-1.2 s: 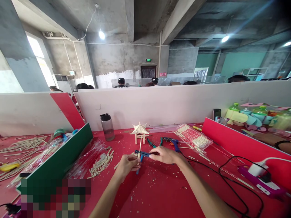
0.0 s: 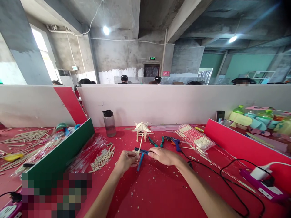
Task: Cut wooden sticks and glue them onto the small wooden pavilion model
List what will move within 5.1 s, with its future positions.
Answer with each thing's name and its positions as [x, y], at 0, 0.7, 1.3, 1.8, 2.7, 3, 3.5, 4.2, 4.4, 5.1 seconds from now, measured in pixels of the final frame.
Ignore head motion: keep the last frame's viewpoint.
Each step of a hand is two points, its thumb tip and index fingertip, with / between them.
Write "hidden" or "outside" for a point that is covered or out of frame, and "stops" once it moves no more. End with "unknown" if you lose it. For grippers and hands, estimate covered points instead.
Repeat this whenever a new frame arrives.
blue-handled cutting pliers: [147, 153] [142, 154] [143, 157] [142, 156] [160, 155] [164, 156] [171, 157] stops
small bunch of short wooden sticks: [138, 154] [137, 154] [137, 156] [135, 156] [137, 152] [139, 152] [150, 148] [151, 150] [149, 151] [146, 153]
long wooden stick: [141, 142] [140, 142] [141, 145] [141, 145] [141, 145] [141, 145] [141, 145] [143, 140] [146, 144] [146, 145]
left hand: [142, 156]/[140, 159] [141, 156]/[139, 159] [142, 159]/[139, 163] [140, 158]/[137, 162] [140, 155]/[138, 158] [142, 156]/[141, 158] [139, 151]/[139, 152] [141, 144]/[140, 146] [146, 148]/[142, 150] [148, 153]/[145, 154]
right hand: [148, 153]/[151, 158] [147, 152]/[150, 157] [146, 153]/[150, 163] [146, 152]/[150, 160] [149, 155]/[150, 152] [138, 151]/[137, 153] [150, 143]/[149, 145] [150, 145]/[151, 145] [149, 146]/[149, 146] [146, 148]/[147, 148]

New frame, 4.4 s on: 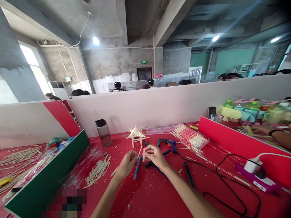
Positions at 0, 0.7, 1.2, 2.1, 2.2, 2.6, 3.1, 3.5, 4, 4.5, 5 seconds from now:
left hand: [140, 155]/[138, 157] [143, 160]/[141, 161] [144, 160]/[140, 161] [142, 161]/[143, 160] [141, 160]/[142, 161] [140, 160]/[142, 163] [141, 161]/[141, 164] [134, 154]/[133, 162] [143, 160]/[141, 165] stops

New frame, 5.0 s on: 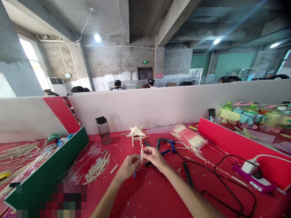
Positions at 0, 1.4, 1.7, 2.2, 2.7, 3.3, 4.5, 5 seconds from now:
left hand: [144, 159]/[142, 164] [141, 160]/[144, 154] [141, 159]/[145, 155] [141, 159]/[144, 155] [140, 154]/[139, 153] [145, 159]/[144, 163] [146, 162]/[143, 165] [146, 161]/[142, 160]

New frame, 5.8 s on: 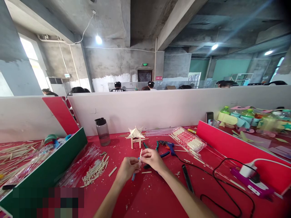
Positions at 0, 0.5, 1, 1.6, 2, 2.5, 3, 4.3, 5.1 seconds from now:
blue-handled cutting pliers: [156, 171] [156, 171] [156, 165] [149, 161] [144, 163] [144, 162] [142, 161] [156, 164] [151, 160]
left hand: [144, 163]/[142, 165] [142, 162]/[139, 164] [141, 162]/[137, 164] [138, 163]/[136, 165] [139, 165]/[137, 167] [139, 165]/[137, 167] [139, 165]/[137, 167] [137, 161]/[135, 163] [139, 167]/[139, 168]
right hand: [139, 159]/[141, 155] [147, 156]/[147, 153] [157, 169]/[154, 158] [152, 160]/[149, 160] [149, 162]/[148, 167] [148, 160]/[147, 165] [147, 158]/[152, 166] [155, 165]/[160, 159] [152, 159]/[150, 158]

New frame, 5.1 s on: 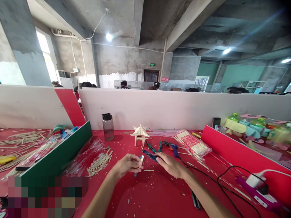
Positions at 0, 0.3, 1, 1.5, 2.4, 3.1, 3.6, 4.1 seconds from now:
blue-handled cutting pliers: [155, 158] [153, 161] [162, 167] hidden hidden [160, 162] stops
small bunch of short wooden sticks: [141, 160] [141, 160] [141, 157] [146, 158] [152, 168] [148, 174] stops
short wooden stick: hidden hidden hidden hidden [142, 157] [140, 146] [138, 140] [137, 139]
left hand: [143, 163]/[142, 165] [143, 164]/[142, 165] [145, 159]/[142, 162] [150, 160]/[148, 161] [142, 159]/[141, 162] [143, 145]/[141, 144] [135, 144]/[137, 142] unknown
right hand: [157, 157]/[153, 157] [154, 157]/[156, 165] [154, 162]/[154, 155] [146, 156]/[146, 158] [150, 163]/[148, 161] [143, 150]/[142, 147] [142, 144]/[140, 143] [140, 142]/[137, 142]

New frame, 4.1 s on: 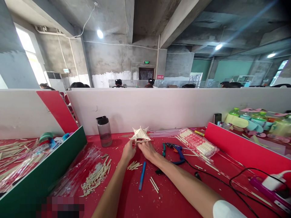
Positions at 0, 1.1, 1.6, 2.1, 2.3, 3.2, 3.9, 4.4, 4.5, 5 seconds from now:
blue-handled cutting pliers: [163, 172] [163, 172] [163, 172] [163, 172] [163, 172] [163, 172] [163, 172] [163, 172] [163, 172] [174, 176]
short wooden stick: [138, 142] hidden hidden hidden hidden hidden hidden [125, 142] [125, 145] [126, 153]
right hand: [142, 146]/[138, 146] [149, 144]/[145, 143] [144, 143]/[142, 142] [141, 144]/[141, 143] [141, 144]/[141, 143] [141, 144]/[140, 144] [142, 144]/[140, 143] [144, 141]/[143, 141] [150, 141]/[149, 142] [169, 184]/[164, 160]

